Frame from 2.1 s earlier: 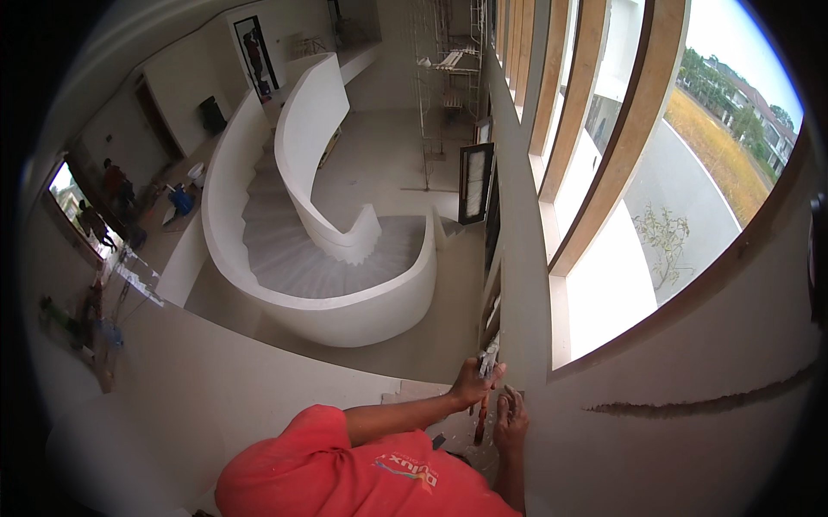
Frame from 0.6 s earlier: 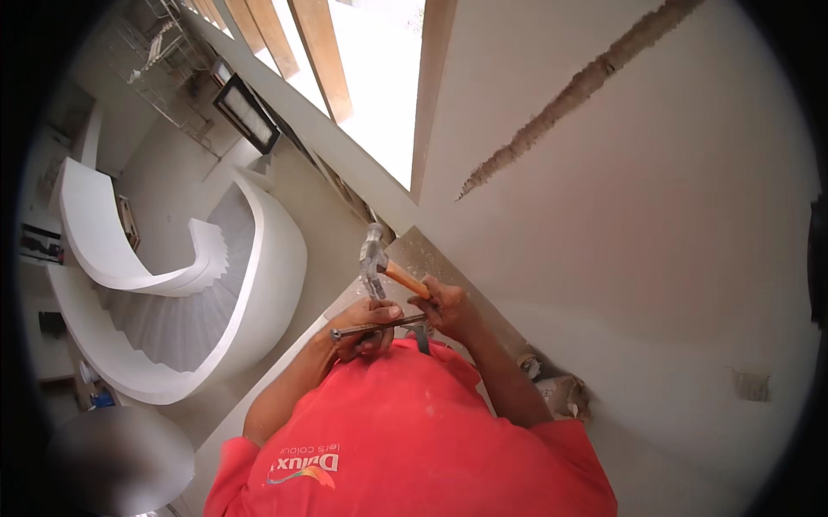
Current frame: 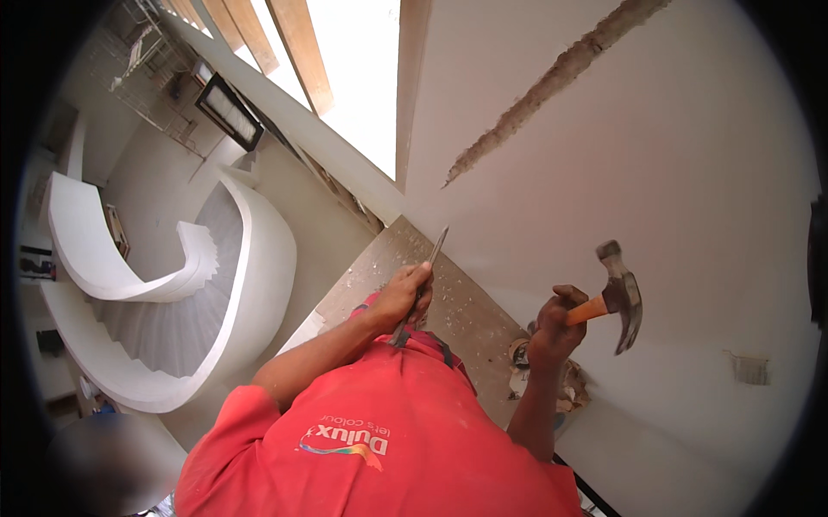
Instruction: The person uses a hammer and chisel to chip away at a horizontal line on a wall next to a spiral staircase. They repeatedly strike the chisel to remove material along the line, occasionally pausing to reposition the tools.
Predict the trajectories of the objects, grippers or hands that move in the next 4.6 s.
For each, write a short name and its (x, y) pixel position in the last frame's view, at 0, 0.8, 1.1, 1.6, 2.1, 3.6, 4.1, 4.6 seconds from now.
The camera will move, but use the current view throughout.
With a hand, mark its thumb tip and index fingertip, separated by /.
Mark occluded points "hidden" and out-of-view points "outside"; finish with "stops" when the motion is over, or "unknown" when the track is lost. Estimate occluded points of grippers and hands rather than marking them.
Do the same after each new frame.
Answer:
claw hammer with orange handle: (595, 306) (475, 315) (443, 316) (424, 284) (400, 312) (435, 316) (436, 282) (425, 300)
steel chisel: (428, 265) (435, 203) (431, 201) (434, 198) (437, 195) (439, 201) (442, 199) (436, 203)
left hand: (430, 264)/(429, 288) (445, 180)/(447, 197) (442, 177)/(440, 192) (448, 174)/(445, 186) stops
right hand: (559, 306)/(555, 296) (468, 330)/(476, 322) (445, 330)/(460, 318) (435, 301)/(454, 308) (413, 312)/(432, 316) (426, 320)/(440, 322) (434, 292)/(452, 299) (417, 301)/(440, 313)

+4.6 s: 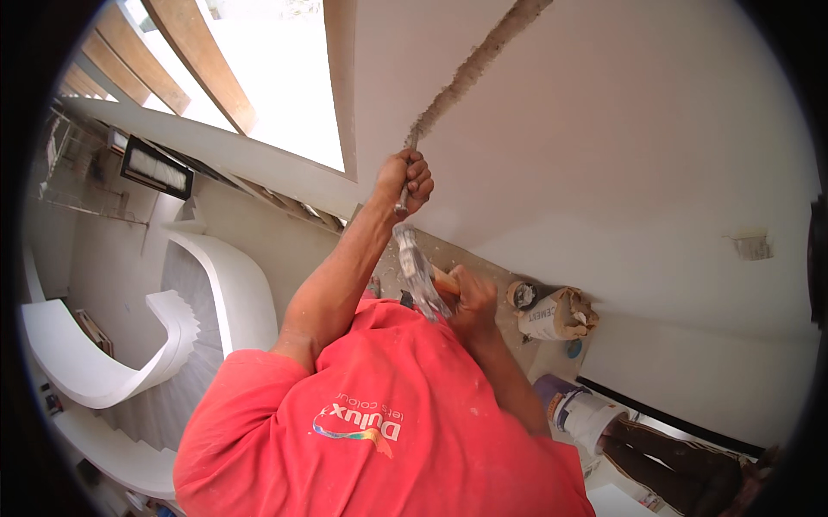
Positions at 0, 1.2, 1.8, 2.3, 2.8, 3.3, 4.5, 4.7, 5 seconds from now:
claw hammer with orange handle: (435, 279) (438, 312) (433, 313) (478, 282) (471, 300) (465, 334) (516, 289) (506, 329) (517, 323)
steel chisel: (406, 178) (411, 169) (412, 164) (416, 192) (414, 177) (423, 169) (448, 172) (450, 165) (465, 164)
left hand: (414, 147)/(414, 156) (419, 149)/(417, 151) (419, 144)/(414, 148) (416, 162)/(422, 182) (415, 145)/(421, 162) (426, 140)/(430, 156) (448, 138)/(457, 159) (450, 132)/(458, 152) (462, 132)/(474, 152)
right hand: (427, 284)/(454, 287) (429, 284)/(451, 281) (428, 293)/(450, 292) (457, 287)/(463, 286) (449, 304)/(458, 303) (445, 318)/(462, 312) (501, 311)/(487, 292) (482, 304)/(491, 310) (492, 291)/(493, 300)

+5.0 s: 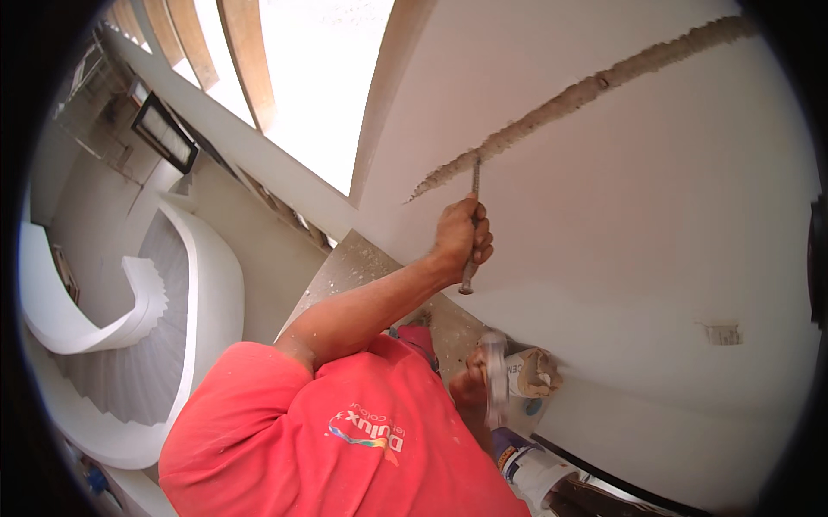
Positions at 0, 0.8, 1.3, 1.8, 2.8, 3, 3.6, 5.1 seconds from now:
claw hammer with orange handle: (489, 377) (464, 329) (446, 339) (436, 332) (403, 278) (378, 365) (380, 284) (400, 311)
steel chisel: (471, 225) (403, 236) (412, 223) (402, 229) (401, 211) (399, 211) (401, 205) (395, 220)
left hand: (474, 193)/(482, 215) (408, 212)/(413, 228) (421, 202)/(423, 217) (411, 205)/(414, 221) (410, 197)/(410, 200) (408, 197)/(409, 199) (411, 193)/(409, 194) (405, 199)/(405, 211)
right hand: (471, 345)/(470, 353) (448, 339)/(452, 328) (433, 343)/(444, 340) (429, 337)/(436, 336) (419, 301)/(434, 303) (397, 326)/(413, 329) (395, 300)/(412, 303) (399, 326)/(412, 331)

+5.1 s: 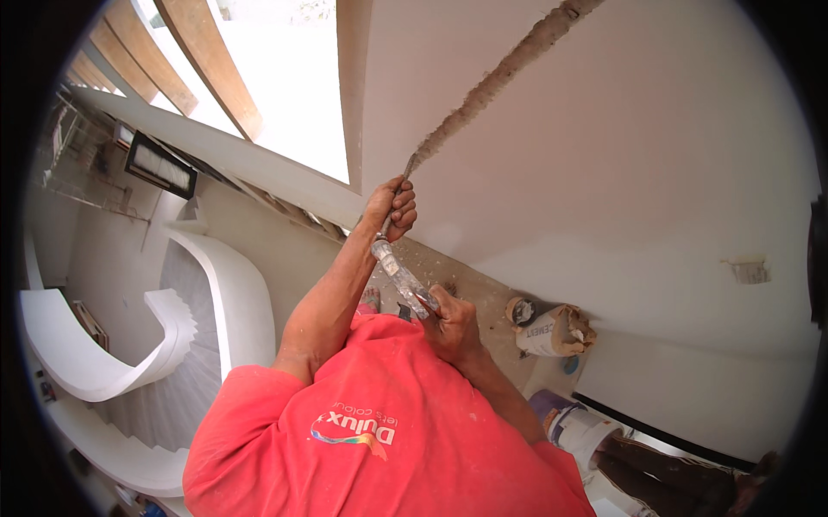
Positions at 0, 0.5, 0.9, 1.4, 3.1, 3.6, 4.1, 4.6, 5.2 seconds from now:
claw hammer with orange handle: (413, 288) (384, 255) (388, 273) (376, 327) (509, 192) (560, 192) (544, 189) (495, 150) (591, 217)
steel chisel: (396, 198) (384, 192) (388, 196) (392, 191) (466, 156) (468, 149) (465, 162) (446, 160) (457, 156)
left hand: (403, 175)/(404, 186) (397, 171)/(394, 177) (397, 174)/(395, 186) (402, 170)/(399, 177) (450, 149)/(464, 147) (450, 144)/(461, 141) (449, 151)/(459, 151) (438, 168)/(438, 169) (460, 167)/(463, 153)
right hand: (414, 304)/(429, 307) (408, 274)/(430, 270) (412, 291)/(433, 287) (407, 298)/(427, 295) (510, 225)/(509, 247) (533, 217)/(522, 239) (503, 198)/(511, 195) (460, 165)/(467, 164) (565, 231)/(544, 234)

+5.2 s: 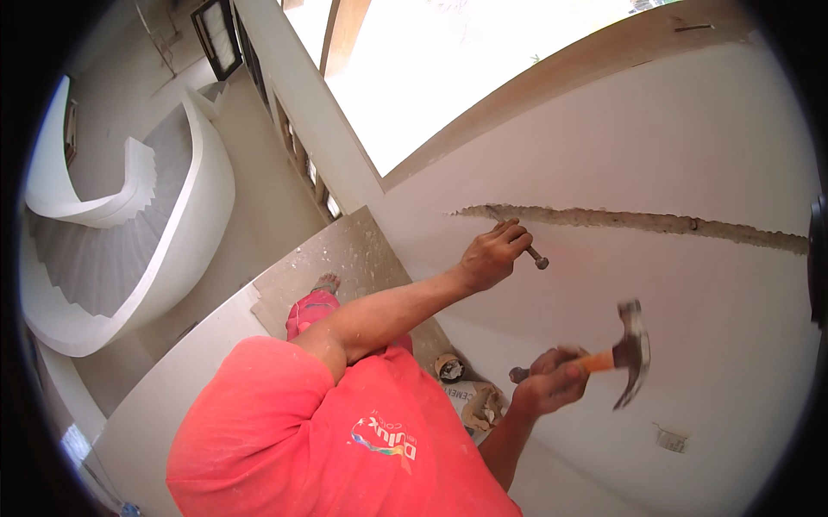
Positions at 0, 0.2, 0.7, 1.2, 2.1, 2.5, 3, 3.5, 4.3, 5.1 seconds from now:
claw hammer with orange handle: (602, 361) (547, 304) (558, 328) (560, 351) (543, 367) (520, 306) (548, 351) (560, 300) (549, 277) (564, 326)
steel chisel: (517, 238) (520, 234) (489, 242) (506, 247) (503, 243) (499, 238) (501, 237) (506, 229) (509, 226) (462, 204)
left hand: (512, 246)/(526, 239) (512, 243)/(526, 236) (486, 252)/(499, 246) (499, 257)/(516, 251) (494, 252)/(508, 247) (492, 247)/(504, 243) (498, 244)/(509, 238) (502, 237)/(513, 230) (507, 233)/(516, 226) (480, 208)/(490, 206)
right hand: (581, 362)/(558, 350) (543, 334)/(531, 341) (538, 336)/(521, 348) (540, 361)/(520, 366) (510, 343)/(506, 343) (512, 325)/(506, 333) (519, 330)/(509, 339) (536, 312)/(523, 329) (540, 297)/(530, 317) (549, 341)/(528, 347)

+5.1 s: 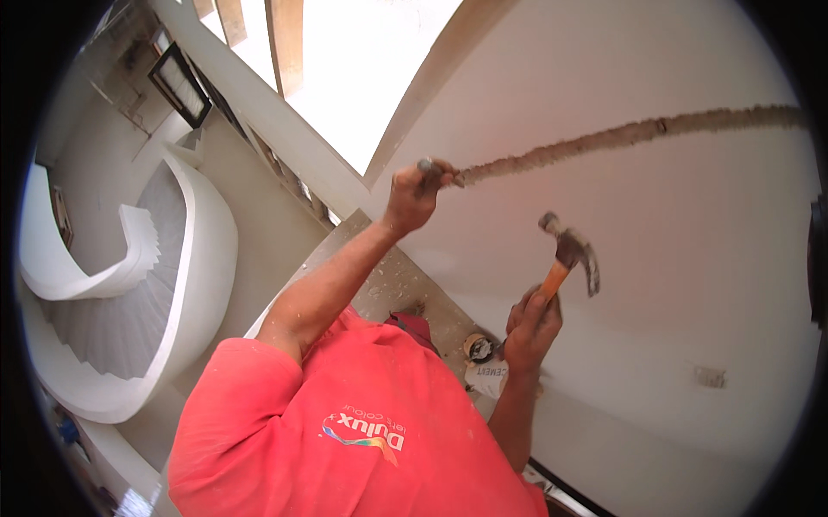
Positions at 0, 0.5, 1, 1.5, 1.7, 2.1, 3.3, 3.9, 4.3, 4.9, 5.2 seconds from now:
claw hammer with orange handle: (558, 273) (559, 207) (522, 179) (548, 142) (506, 171) (503, 177) (493, 169) (517, 183) (538, 186) (579, 279) (460, 269)
steel chisel: (426, 177) (471, 173) (472, 167) (466, 154) (464, 156) (459, 165) hidden hidden (491, 165) (452, 187) (450, 193)
left hand: (445, 176)/(454, 172) (475, 177)/(481, 178) (480, 170)/(486, 172) (469, 161)/(476, 164) (471, 163)/(478, 166) (461, 168)/(469, 169) (467, 165)/(478, 168) (486, 165)/(493, 166) (494, 169)/(498, 171) (463, 182)/(473, 183) (455, 194)/(465, 196)
right hand: (544, 292)/(526, 303) (547, 244)/(550, 250) (532, 208)/(543, 220) (543, 191)/(544, 191) (521, 199)/(530, 202) (513, 209)/(527, 220) (516, 200)/(537, 209) (539, 212)/(549, 213) (550, 222)/(554, 221) (536, 298)/(545, 291) (468, 298)/(483, 305)

